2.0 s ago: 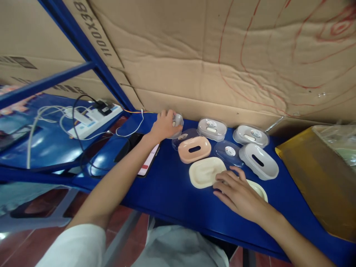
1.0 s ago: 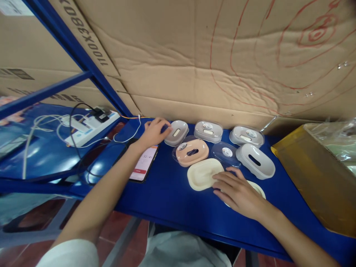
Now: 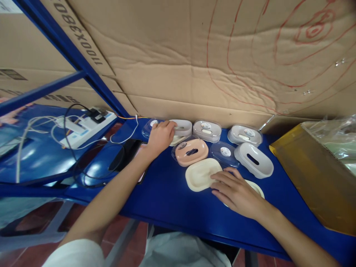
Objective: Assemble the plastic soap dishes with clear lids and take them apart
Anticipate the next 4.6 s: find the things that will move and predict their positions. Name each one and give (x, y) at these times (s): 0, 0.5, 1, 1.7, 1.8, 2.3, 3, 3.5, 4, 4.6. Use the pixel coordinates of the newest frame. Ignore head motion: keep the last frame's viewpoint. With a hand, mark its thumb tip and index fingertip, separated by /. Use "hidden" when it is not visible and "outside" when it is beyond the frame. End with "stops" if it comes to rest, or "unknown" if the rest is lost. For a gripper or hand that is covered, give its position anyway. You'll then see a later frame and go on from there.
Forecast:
clear lid with sticker: (206, 128) (206, 128) (206, 128) (228, 130) (227, 130) (229, 135) stops
clear lid with sticker: (246, 133) (246, 133) (246, 133) (246, 133) (246, 133) (246, 133) (249, 135) (254, 138) (254, 144) (257, 139)
left hand: (173, 129)/(176, 127) (190, 156)/(188, 139) (183, 155)/(193, 148) (189, 168)/(197, 167) (189, 167)/(196, 166) (188, 166)/(194, 165) stops
right hand: (215, 190)/(211, 189) (214, 190)/(209, 187) (223, 159)/(216, 152) (226, 128)/(226, 125) (227, 127)/(225, 123) (208, 140)/(203, 136) (230, 133)/(225, 131) (247, 137)/(246, 131) (245, 144)/(242, 142) (234, 150)/(235, 144)

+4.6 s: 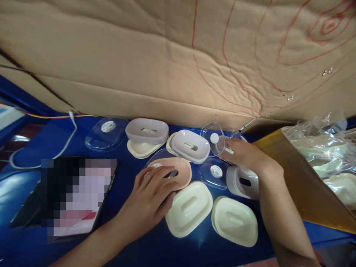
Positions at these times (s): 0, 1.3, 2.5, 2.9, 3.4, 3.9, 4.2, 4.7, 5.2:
gray slotted soap dish: (227, 149) (230, 144) (239, 140) (243, 142) stops
peach slotted soap dish: (171, 173) (172, 174) (171, 174) (169, 174) (169, 178) (168, 177) (176, 179) (189, 202) (185, 203)
cream oval soap dish base: (189, 208) (189, 208) (189, 208) (189, 208) (189, 208) (189, 208) (189, 208) (189, 208) (188, 217)
cream oval soap dish base: (235, 221) (235, 221) (235, 221) (235, 221) (237, 227) (237, 239) stops
left hand: (170, 188)/(179, 185) (169, 190)/(180, 185) (169, 190)/(179, 184) (165, 180)/(163, 162) (161, 184)/(165, 164) (156, 174)/(163, 161) (156, 184)/(170, 178) (186, 235)/(203, 210) (174, 224)/(201, 213)
right hand: (220, 156)/(220, 149) (229, 142)/(226, 141) (236, 143)/(233, 135) (228, 203)/(214, 176) (246, 253)/(242, 235) (195, 200)/(176, 194) (191, 193)/(184, 183) (214, 210)/(202, 206) (201, 219)/(194, 217)

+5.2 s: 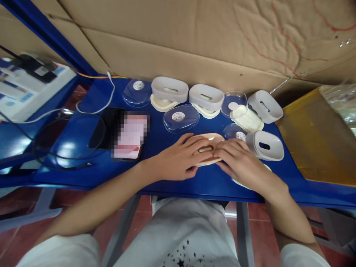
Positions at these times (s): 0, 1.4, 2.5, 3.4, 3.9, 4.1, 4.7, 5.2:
peach slotted soap dish: (206, 148) (203, 145) (201, 141) (185, 117) stops
clear lid with sticker: (181, 118) (203, 134) (201, 135) (184, 112) stops
gray slotted soap dish: (265, 146) (265, 146) (265, 146) (259, 146) (250, 140) (240, 145) (211, 152) (209, 154)
cream oval soap dish base: (207, 161) (202, 156) hidden hidden hidden hidden hidden hidden
cream oval soap dish base: (251, 177) (251, 177) (251, 177) (251, 177) (223, 166) (215, 162) (208, 165) hidden
left hand: (196, 164)/(219, 157) (195, 133)/(197, 123) (195, 149)/(200, 144) (216, 173)/(226, 168) (210, 182)/(208, 173) (202, 172)/(206, 160) (200, 163)/(214, 146) (200, 171)/(212, 136)
right hand: (219, 162)/(213, 160) (216, 148)/(218, 125) (214, 151)/(204, 136) (258, 156)/(257, 130) (248, 153)/(251, 125) (241, 161)/(242, 130) (210, 171)/(208, 145) (211, 171)/(208, 144)

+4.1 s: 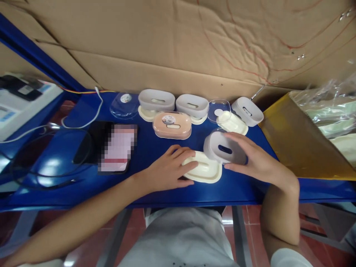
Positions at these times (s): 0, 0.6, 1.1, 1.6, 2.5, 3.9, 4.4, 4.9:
gray slotted soap dish: (225, 149) (198, 158) (196, 161) (195, 158) (193, 158) (198, 152) (194, 152) (185, 151)
clear lid with sticker: (221, 143) (221, 143) (221, 143) (221, 143) (192, 153) (198, 147) (194, 147) (184, 146)
cream oval soap dish base: (202, 168) (196, 171) hidden hidden hidden hidden hidden hidden
cream oval soap dish base: (232, 123) (232, 123) (232, 123) (232, 123) (232, 123) (229, 130) (231, 136) (231, 137)
left hand: (192, 179)/(194, 166) (188, 170)/(200, 152) (189, 178)/(197, 143) (190, 174)/(199, 148) (189, 171)/(191, 134) (191, 165)/(193, 144) (184, 163)/(188, 143) (173, 162)/(178, 142)
right hand: (226, 164)/(224, 135) (198, 177)/(195, 151) (198, 177)/(194, 150) (195, 177)/(190, 153) (205, 169)/(195, 150) (231, 144)/(228, 139) (235, 146)/(238, 151) (232, 140)/(230, 133)

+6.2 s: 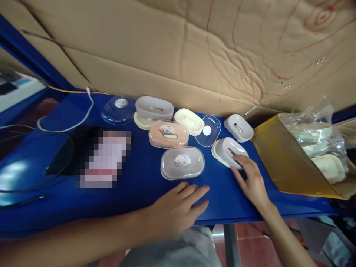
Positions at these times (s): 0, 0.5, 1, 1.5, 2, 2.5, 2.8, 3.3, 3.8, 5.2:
clear lid with sticker: (208, 131) (208, 131) (208, 131) (214, 138) (227, 160) (232, 167) (212, 193) (213, 194) (214, 191) (214, 191)
gray slotted soap dish: (232, 153) (225, 184) (213, 192) (209, 188) (209, 189) (209, 195) (212, 201) (212, 201) (212, 200) (210, 202)
cream oval soap dish base: (220, 154) (207, 186) hidden hidden hidden hidden hidden hidden hidden hidden
left hand: (197, 211)/(205, 201) (195, 208)/(210, 195) (194, 204)/(201, 199) (194, 203)/(198, 195) (196, 204)/(198, 194) (192, 200)/(204, 191) (191, 197)/(207, 188) (196, 198)/(207, 186) (199, 201)/(210, 183) (199, 201)/(209, 186)
right hand: (233, 169)/(232, 157) (235, 203)/(227, 188) (227, 210)/(216, 200) (217, 155)/(214, 154) (246, 169)/(247, 160) (240, 181)/(239, 161) (225, 209)/(218, 191) (218, 207)/(219, 197) (222, 209)/(227, 193) (214, 208)/(211, 191)

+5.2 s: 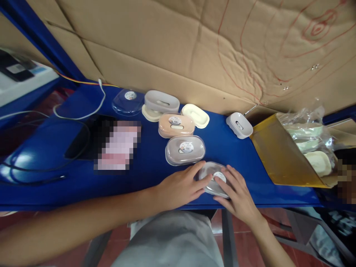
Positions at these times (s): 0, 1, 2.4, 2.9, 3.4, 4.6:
gray slotted soap dish: (162, 102) (162, 102) (156, 101) (167, 103) (188, 108) (219, 165)
clear lid with sticker: (216, 178) (238, 139) stops
gray slotted soap dish: (215, 182) (230, 139) stops
cream oval soap dish base: (195, 116) (206, 135) (215, 159) (215, 159) (215, 159) (209, 179)
left hand: (203, 187)/(212, 174) (198, 186)/(201, 178) (204, 201)/(210, 194) (200, 197)/(206, 190) (198, 194)/(204, 186) (196, 182)/(205, 179)
right hand: (215, 195)/(214, 179) (209, 149)/(206, 147) (147, 110)/(135, 93) (157, 108)/(154, 94) (184, 113)/(184, 103) (226, 183)/(227, 164)

